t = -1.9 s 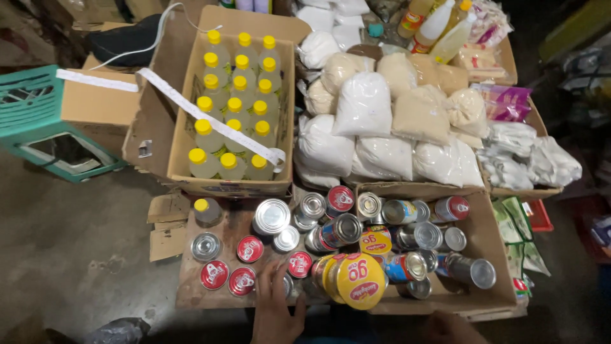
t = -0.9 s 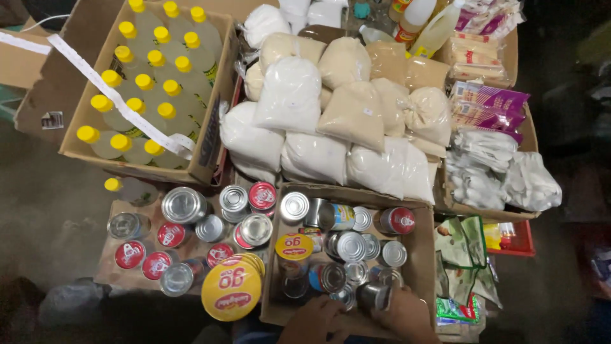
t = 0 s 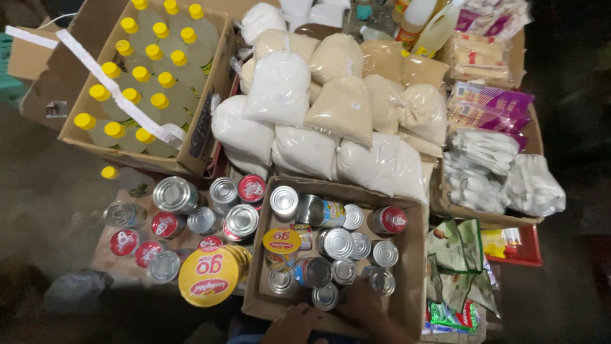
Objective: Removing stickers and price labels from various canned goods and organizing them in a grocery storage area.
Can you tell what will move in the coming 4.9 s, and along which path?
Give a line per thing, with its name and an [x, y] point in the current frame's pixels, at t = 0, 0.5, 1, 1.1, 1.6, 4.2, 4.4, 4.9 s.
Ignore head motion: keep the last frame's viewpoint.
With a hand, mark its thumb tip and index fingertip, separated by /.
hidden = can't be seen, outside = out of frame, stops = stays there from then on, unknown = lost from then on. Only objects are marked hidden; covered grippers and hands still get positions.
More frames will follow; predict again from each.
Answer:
white-labelled can with dark red pull-tab lid: [304, 237] [304, 237] [304, 237] [304, 237] [304, 237] hidden hidden [326, 231]
left hand: [320, 335]/[322, 314] [309, 315]/[310, 308] [312, 313]/[310, 304] [314, 324]/[313, 312] [293, 272]/[269, 237] unknown
right hand: [336, 304]/[351, 297] [378, 269]/[392, 238] [369, 269]/[380, 240] [371, 269]/[377, 243] [364, 273]/[379, 245] [306, 248]/[301, 223] [299, 247]/[302, 222] [326, 243]/[335, 217]

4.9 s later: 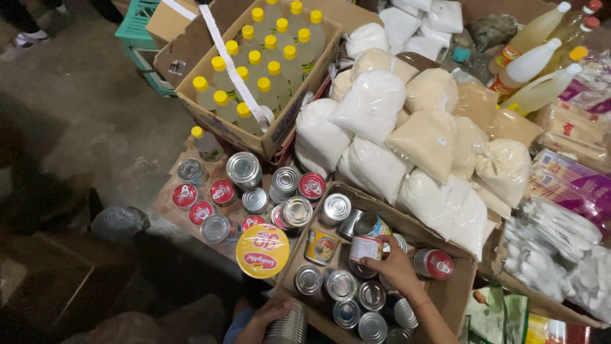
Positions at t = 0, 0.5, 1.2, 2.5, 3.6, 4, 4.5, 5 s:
large ribbed silver can: [286, 324] [313, 320] [331, 317] [324, 314] [315, 320] [314, 318] [316, 317] [318, 315]
white-labelled can with dark red pull-tab lid: [367, 250] [377, 298] [401, 307] [452, 275] [447, 264] [445, 267] [443, 267] [447, 263]
left hand: [284, 302]/[295, 300] [304, 293]/[336, 291] [327, 287]/[359, 292] [318, 285]/[339, 288] [311, 293]/[324, 292] [308, 290]/[323, 291] [309, 289]/[324, 289] [316, 288]/[332, 289]
right hand: [364, 262]/[378, 240] [397, 312]/[386, 280] [413, 336]/[410, 286] [442, 288]/[471, 262] [466, 281]/[456, 267] [467, 285]/[455, 268] [469, 282]/[457, 268] [474, 273]/[466, 266]

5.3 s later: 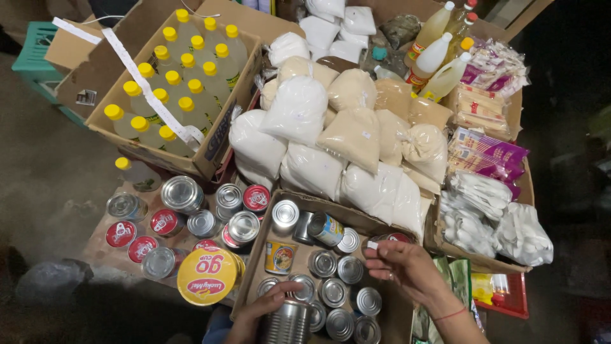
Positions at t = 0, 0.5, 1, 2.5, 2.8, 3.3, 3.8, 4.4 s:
large ribbed silver can: [287, 322] [257, 289] [198, 262] [179, 182] [178, 182] [179, 180] [182, 178] [166, 177]
small white price sticker: [372, 246] [273, 208] [185, 122] [179, 131] hidden hidden hidden hidden
left hand: [279, 295]/[301, 288] [194, 268]/[237, 249] [97, 236]/[142, 224] [103, 133]/[132, 123] [101, 132]/[131, 121] [101, 132]/[131, 121] [105, 131]/[134, 121] [74, 131]/[101, 118]
right hand: [385, 250]/[376, 247] [277, 211]/[276, 214] [185, 140]/[190, 126] [184, 129]/[183, 131] [166, 134]/[171, 137] [163, 135]/[169, 137] [166, 137]/[183, 129] [186, 136]/[194, 125]

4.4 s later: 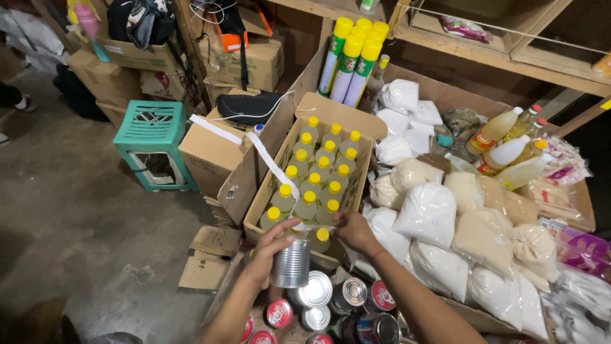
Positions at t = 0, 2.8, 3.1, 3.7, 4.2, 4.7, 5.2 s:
large ribbed silver can: [291, 263] outside stops
small can with red pull-tab lid: [382, 296] [382, 296] [382, 296] [378, 289] [452, 324] outside outside
dark-labelled can with red pull-tab lid: [263, 338] [263, 338] [263, 338] outside outside outside outside
right hand: [333, 231]/[339, 220] [301, 329]/[330, 306] [335, 313]/[345, 298] [370, 304]/[387, 276] [467, 343]/[462, 311] outside outside

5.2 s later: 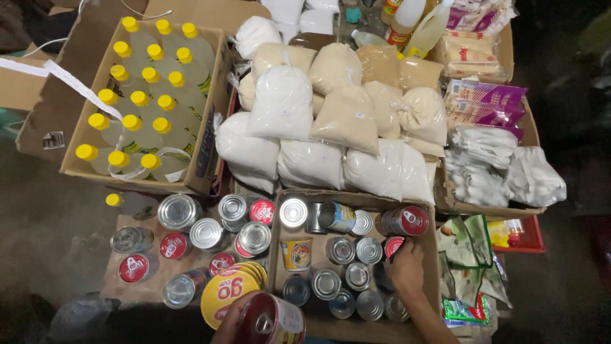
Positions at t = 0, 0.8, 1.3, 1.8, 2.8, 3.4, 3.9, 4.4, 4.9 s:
dark-labelled can with red pull-tab lid: [271, 321] [298, 330] [341, 290] [399, 298] hidden hidden [400, 252] stops
small can with red pull-tab lid: [262, 211] [262, 211] [262, 211] [262, 211] [262, 211] [262, 211] [262, 211] [262, 211] [246, 203]
left hand: [263, 330]/[258, 297] [295, 339]/[289, 304] [356, 318]/[334, 266] [383, 306]/[384, 272] [362, 268]/[375, 244] [360, 275]/[370, 247] [369, 324]/[364, 297] outside/[323, 332] [179, 325]/[169, 289]
right hand: [385, 260]/[408, 237] [380, 258]/[399, 246] [390, 278]/[400, 267] [408, 317]/[403, 279] [397, 264]/[388, 241] [401, 266]/[387, 237] [381, 294]/[382, 263] [372, 290]/[374, 252] [237, 212]/[231, 195]

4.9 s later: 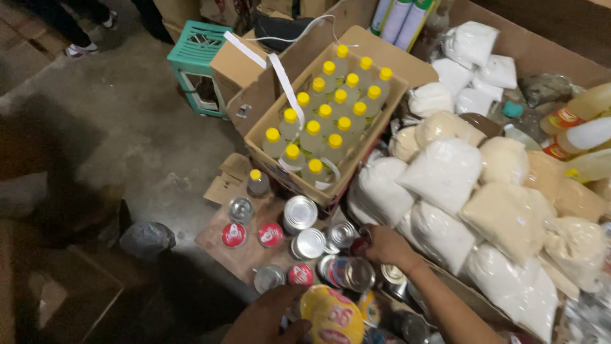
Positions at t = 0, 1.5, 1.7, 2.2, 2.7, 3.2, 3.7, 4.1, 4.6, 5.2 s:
small can with red pull-tab lid: [363, 241] [344, 272] [344, 272] [344, 272] [344, 272] [344, 272] [344, 272] [344, 272] [346, 266] [350, 257]
red-lidded can with red and green label: hidden hidden [363, 235] [472, 314] outside outside outside outside outside outside
small can with pale gold lid: [355, 273] [247, 274] [252, 269] [259, 267] [250, 267] stops
left hand: [305, 330]/[302, 290] [245, 279]/[238, 254] [250, 277]/[245, 250] [256, 275]/[251, 253] outside/[410, 334] outside outside outside [336, 265]/[332, 261] [336, 261]/[336, 254]
right hand: [364, 249]/[361, 230] [364, 255]/[364, 231] [370, 253]/[374, 223] [462, 341]/[496, 305] outside outside outside outside/[485, 321] [347, 273]/[351, 252] [350, 281]/[359, 253]

